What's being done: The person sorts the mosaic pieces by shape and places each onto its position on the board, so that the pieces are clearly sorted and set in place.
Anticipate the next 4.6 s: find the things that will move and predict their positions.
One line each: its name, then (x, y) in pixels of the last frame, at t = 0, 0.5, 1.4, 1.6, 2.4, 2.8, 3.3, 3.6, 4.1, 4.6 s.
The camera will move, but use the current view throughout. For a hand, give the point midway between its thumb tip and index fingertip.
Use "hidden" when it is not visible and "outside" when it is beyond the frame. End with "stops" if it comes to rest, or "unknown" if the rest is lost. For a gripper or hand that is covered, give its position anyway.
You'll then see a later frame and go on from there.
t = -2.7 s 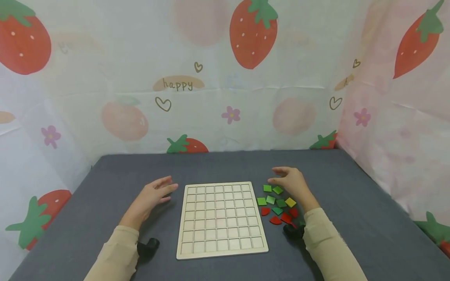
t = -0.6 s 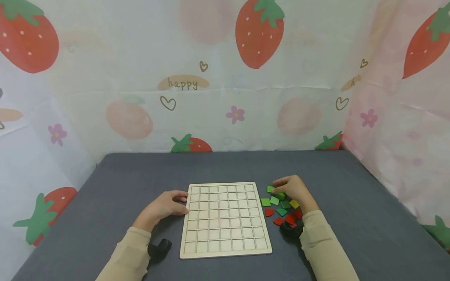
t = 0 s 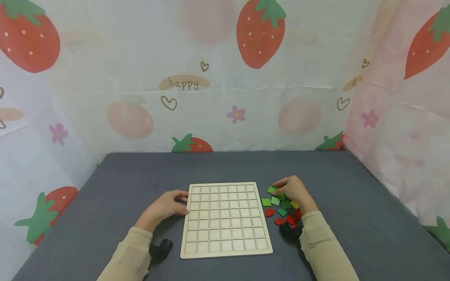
lime green square tile: (272, 190) (273, 190) (270, 190) (268, 190) (262, 190) (255, 192) (245, 191) (240, 191) (230, 192) (222, 194)
right hand: (267, 186) (266, 187) (265, 184) (264, 184) (258, 184) (252, 186) (243, 185) (237, 186) (229, 186) (220, 189)

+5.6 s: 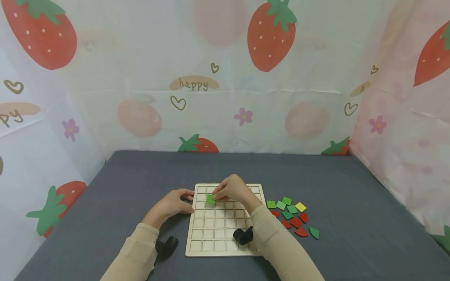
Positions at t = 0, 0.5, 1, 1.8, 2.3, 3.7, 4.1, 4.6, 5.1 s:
lime green square tile: (211, 199) (205, 201) (201, 203) stops
right hand: (211, 192) (205, 194) (202, 195) (201, 197) (201, 197) (222, 187) (237, 185) (251, 186) (258, 189)

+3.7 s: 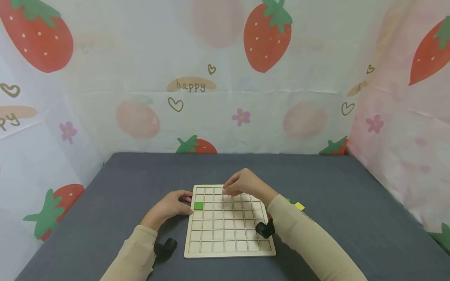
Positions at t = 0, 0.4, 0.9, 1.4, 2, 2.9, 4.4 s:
lime green square tile: (269, 204) (269, 204) (269, 204) (269, 204) (269, 204) (270, 206) (261, 200)
right hand: (221, 187) (235, 186) (249, 187) (256, 190) (260, 194) (263, 201) (255, 191)

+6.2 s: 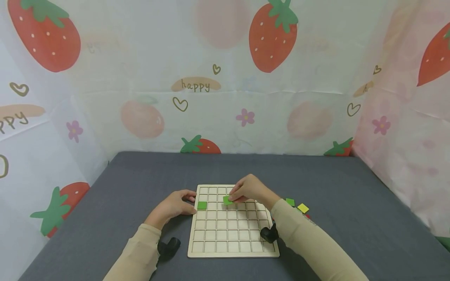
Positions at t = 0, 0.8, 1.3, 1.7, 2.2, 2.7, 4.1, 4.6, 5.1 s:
lime green square tile: (228, 200) (217, 201) (213, 202) (213, 203) stops
right hand: (226, 193) (217, 195) (214, 196) (213, 196) (212, 198) (213, 198) (231, 191) (246, 189) (256, 187)

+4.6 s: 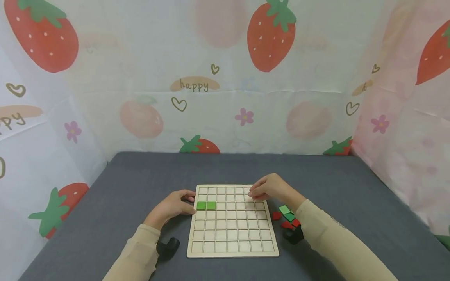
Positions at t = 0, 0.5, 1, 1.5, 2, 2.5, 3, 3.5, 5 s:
right hand: (245, 188) (255, 187) (263, 187) (270, 187) (276, 188) (280, 189) (282, 193) (283, 198) (282, 197)

